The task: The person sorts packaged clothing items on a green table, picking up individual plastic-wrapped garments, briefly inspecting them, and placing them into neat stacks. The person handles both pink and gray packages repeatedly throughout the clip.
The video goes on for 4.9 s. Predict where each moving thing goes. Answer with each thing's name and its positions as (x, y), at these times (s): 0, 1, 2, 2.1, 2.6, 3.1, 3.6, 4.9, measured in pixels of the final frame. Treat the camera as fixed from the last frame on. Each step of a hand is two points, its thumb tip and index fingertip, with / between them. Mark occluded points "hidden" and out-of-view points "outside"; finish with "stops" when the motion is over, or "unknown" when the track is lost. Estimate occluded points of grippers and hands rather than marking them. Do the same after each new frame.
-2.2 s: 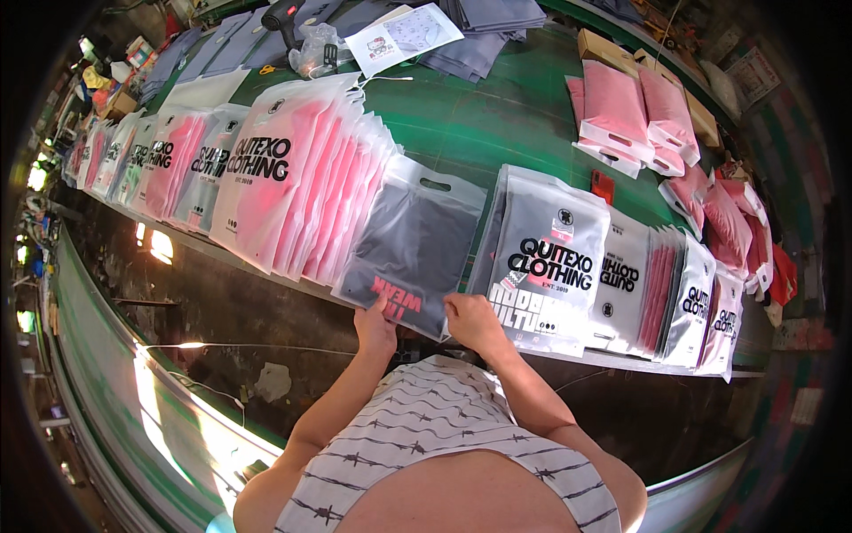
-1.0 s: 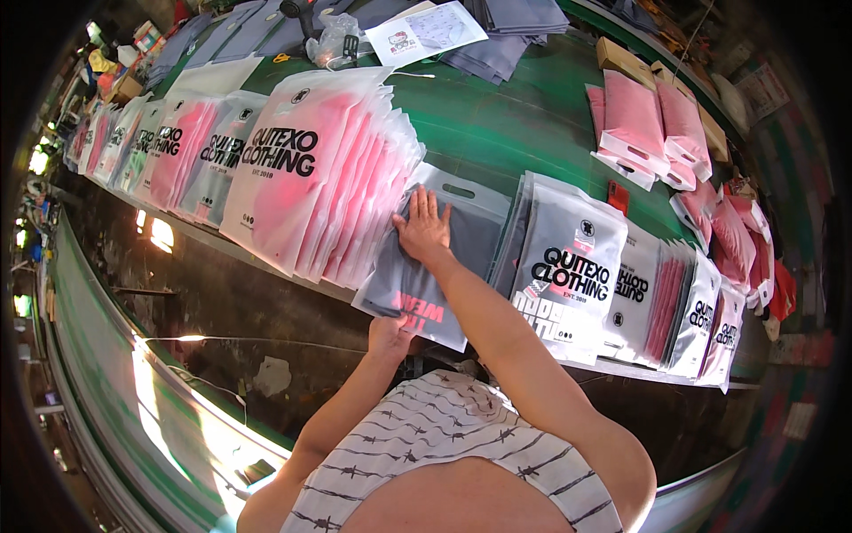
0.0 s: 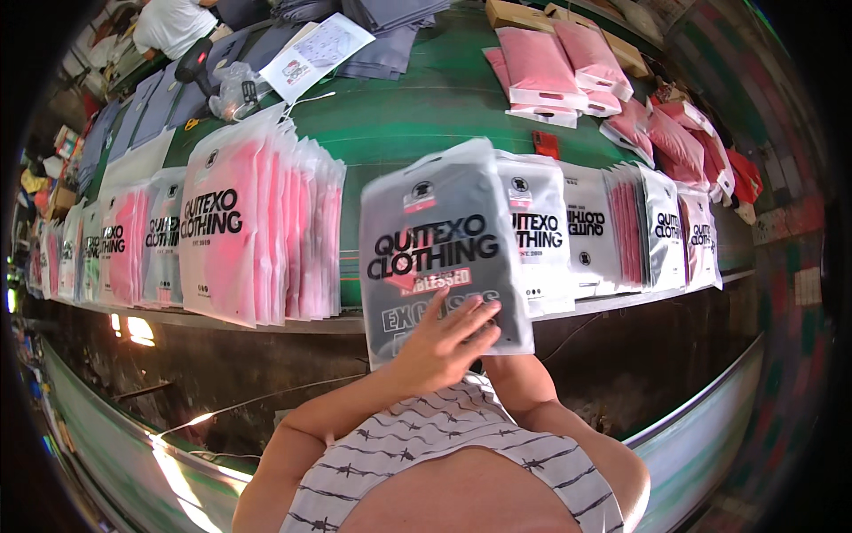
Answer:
gray shirt in plastic bag: (439, 256) (502, 230) (493, 228) (494, 228) (502, 225) stops
pink shirt in plastic bag: (222, 220) (222, 220) (222, 220) (222, 220) (222, 220) (211, 222) (125, 232) (356, 229)
left hand: (475, 347)/(488, 325) (446, 256)/(431, 237) (443, 243)/(435, 237) (437, 244)/(423, 234) (413, 307)/(400, 321) (244, 311)/(235, 282) (102, 302)/(104, 277) (375, 293)/(384, 270)
right hand: (470, 228)/(418, 237) (542, 218)/(544, 203) (530, 247)/(534, 229) (535, 248)/(547, 228) (520, 245)/(529, 222) (347, 280)/(347, 266) (233, 266)/(240, 224) (417, 199)/(371, 200)

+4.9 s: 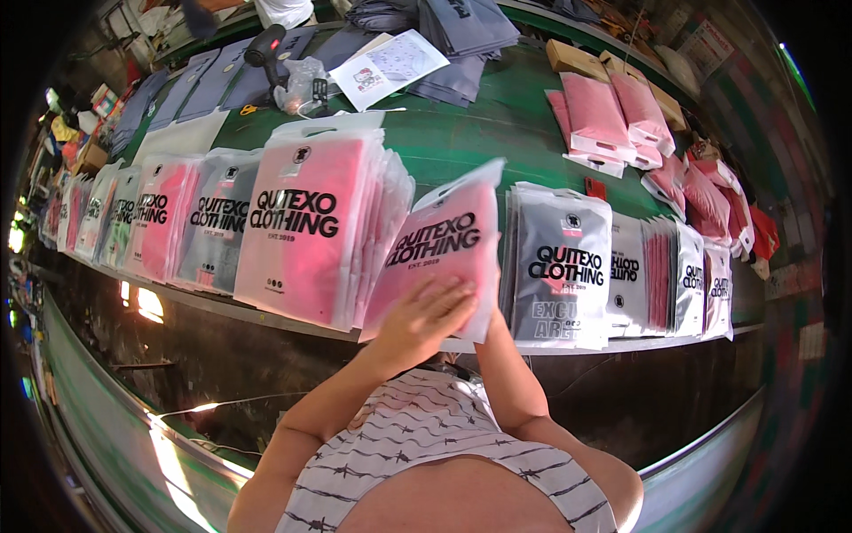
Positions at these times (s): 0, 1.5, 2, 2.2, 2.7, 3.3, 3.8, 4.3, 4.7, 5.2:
pink shirt in plastic bag: (437, 253) (454, 260) (452, 260) (452, 260) (452, 260) (452, 260) hidden hidden hidden hidden
pink shirt in plastic bag: (304, 220) (304, 220) (288, 218) (277, 214) (292, 229) (390, 232) (455, 261) stops
left hand: (452, 317)/(466, 296) (378, 332)/(402, 307) (316, 321)/(336, 292) (304, 292)/(304, 257) (193, 265)/(215, 238) (374, 346)/(390, 316) (481, 325)/(495, 308) (482, 328)/(488, 310) (321, 326)/(331, 291) (320, 310)/(332, 289)
right hand: (495, 233)/(446, 227) (436, 253)/(461, 238) (389, 289)/(396, 278) (382, 292)/(386, 285) (365, 249)/(385, 217) (413, 258)/(412, 234) (484, 281)/(473, 265) (484, 332)/(470, 339) (456, 292)/(448, 307) (429, 296)/(419, 312)

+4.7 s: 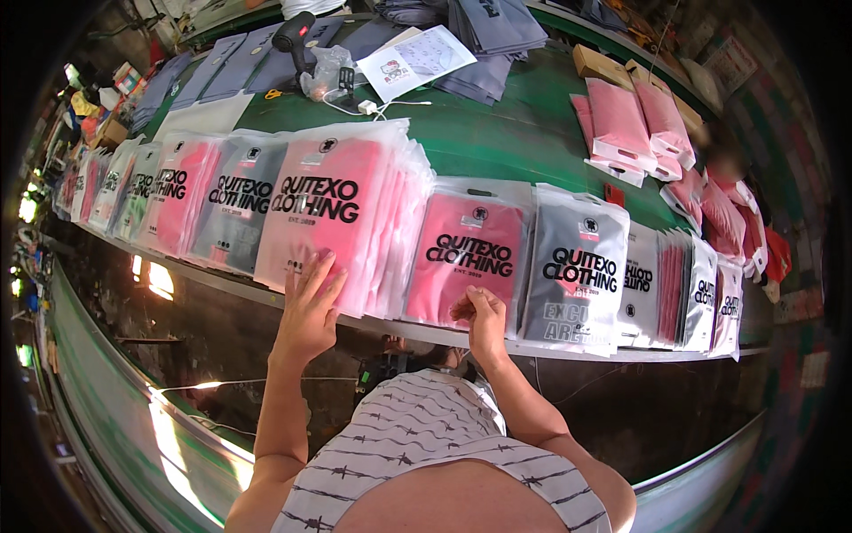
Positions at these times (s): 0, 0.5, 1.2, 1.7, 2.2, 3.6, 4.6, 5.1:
pink shirt in plastic bag: (324, 209) (326, 206) (263, 231) (271, 260) (468, 260) (479, 266) stops
stack of bagged pink shirts: (728, 308) (728, 308) (728, 308) (728, 308) (728, 308) (728, 308) (728, 308) (711, 307)
left hand: (333, 310)/(347, 276) (333, 294)/(347, 273) (205, 282)/(220, 258) (240, 296)/(250, 276) (491, 359)/(501, 330) (595, 387)/(599, 372) (717, 328)/(700, 315) (704, 308)/(693, 312)
right hand: (471, 287)/(461, 302) (443, 289)/(432, 304) (359, 277)/(370, 240) (322, 300)/(326, 269) (466, 265)/(446, 230) (594, 375)/(586, 371) (726, 331)/(728, 329) (717, 315)/(711, 311)

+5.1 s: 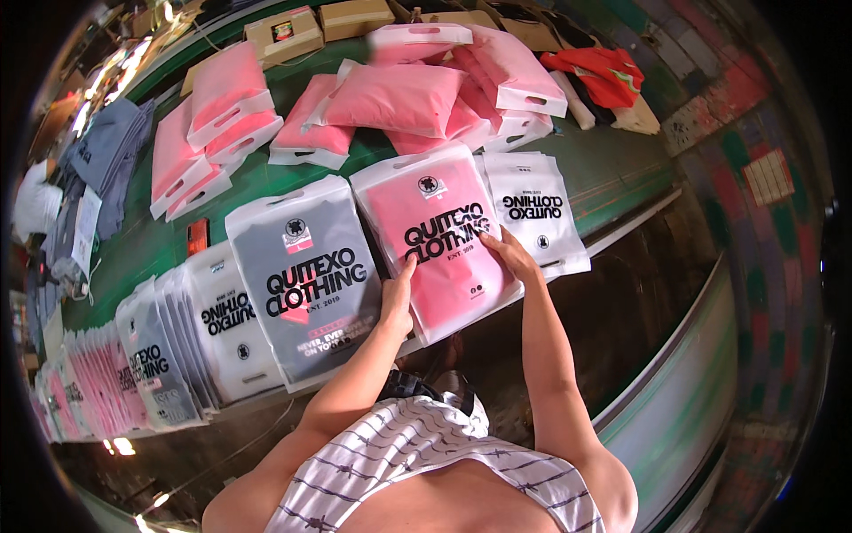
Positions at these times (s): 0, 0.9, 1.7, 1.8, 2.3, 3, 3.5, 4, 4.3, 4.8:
stack of bagged pink shirts: (439, 240) (469, 228) (503, 334) (484, 354) (341, 448) (218, 462) (126, 404) (94, 386) (117, 373) (109, 383)
left hand: (414, 256)/(417, 262) (457, 251)/(419, 248) (480, 396)/(446, 367) (461, 411)/(428, 380) (350, 498)/(314, 463) (246, 513)/(228, 486) (137, 450)/(133, 424) (97, 406)/(98, 391) (123, 380)/(126, 371) (101, 390)/(100, 379)
right hand: (480, 235)/(485, 225) (501, 231)/(482, 223) (551, 346)/(526, 330) (537, 365)/(516, 338) (437, 431)/(419, 376) (275, 421)/(272, 381) (178, 384)/(187, 352) (122, 396)/(130, 364) (134, 378)/(142, 359) (150, 388)/(155, 364)

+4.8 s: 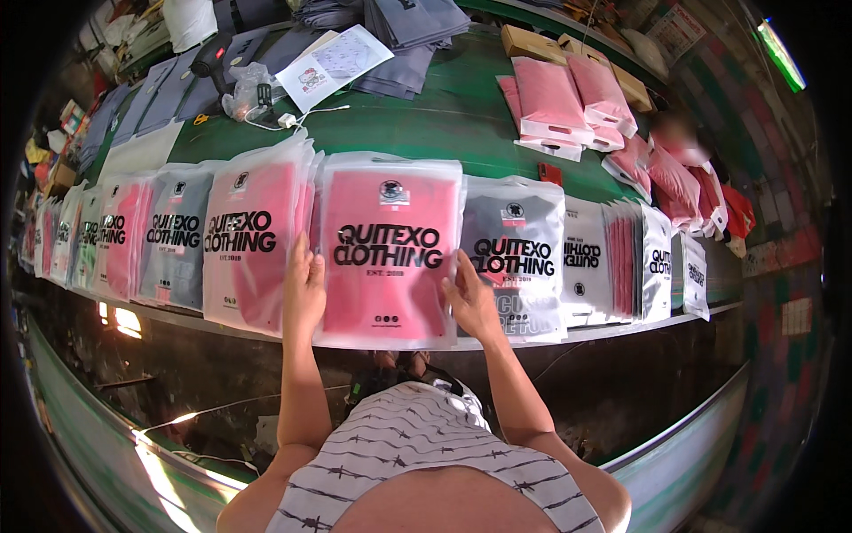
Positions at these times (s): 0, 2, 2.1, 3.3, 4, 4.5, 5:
pink shirt in plastic bag: (249, 237) (249, 237) (249, 237) (180, 246) (215, 264) (341, 267) (258, 284)
left hand: (318, 254)/(310, 237) (301, 340)/(297, 301) (289, 340)/(285, 299) (151, 281)/(162, 261) (245, 300)/(261, 302) (330, 346)/(342, 323) (265, 319)/(273, 291)
right hand: (445, 286)/(458, 261) (475, 294)/(484, 275) (469, 297)/(477, 278) (258, 282)/(277, 246) (288, 292)/(289, 244) (443, 240)/(455, 217) (463, 252)/(482, 226)

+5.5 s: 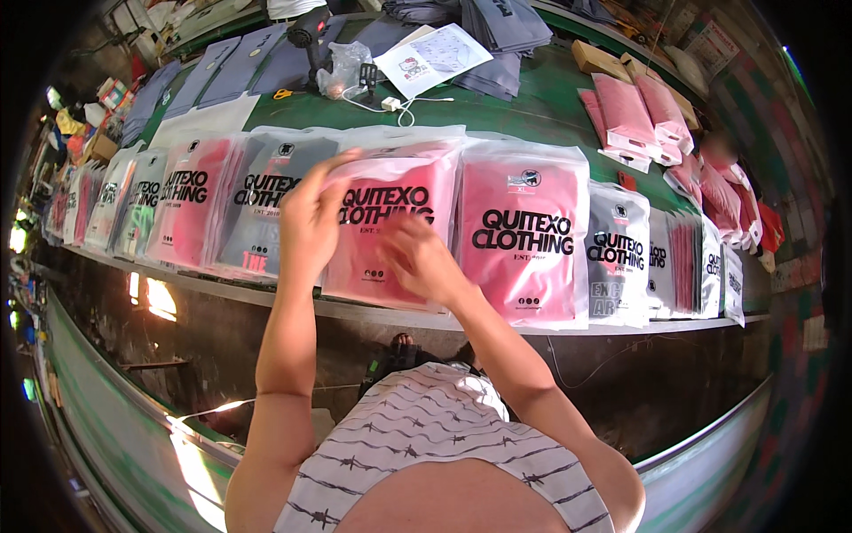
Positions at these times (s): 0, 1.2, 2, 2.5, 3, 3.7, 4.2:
pink shirt in plastic bag: (389, 220) (381, 228) (383, 228) (568, 247) (670, 339) (672, 314) (714, 272)
left hand: (343, 171)/(352, 157) (292, 241)/(313, 227) (328, 250)/(318, 235) (577, 339)/(614, 309) (617, 387)/(611, 388) (648, 304)/(644, 294) (705, 275)/(699, 248)
right hand: (385, 251)/(384, 232) (466, 180)/(471, 166) (403, 181)/(419, 157) (561, 264)/(533, 232) (685, 319)/(671, 291) (684, 354)/(684, 329) (724, 295)/(728, 283)

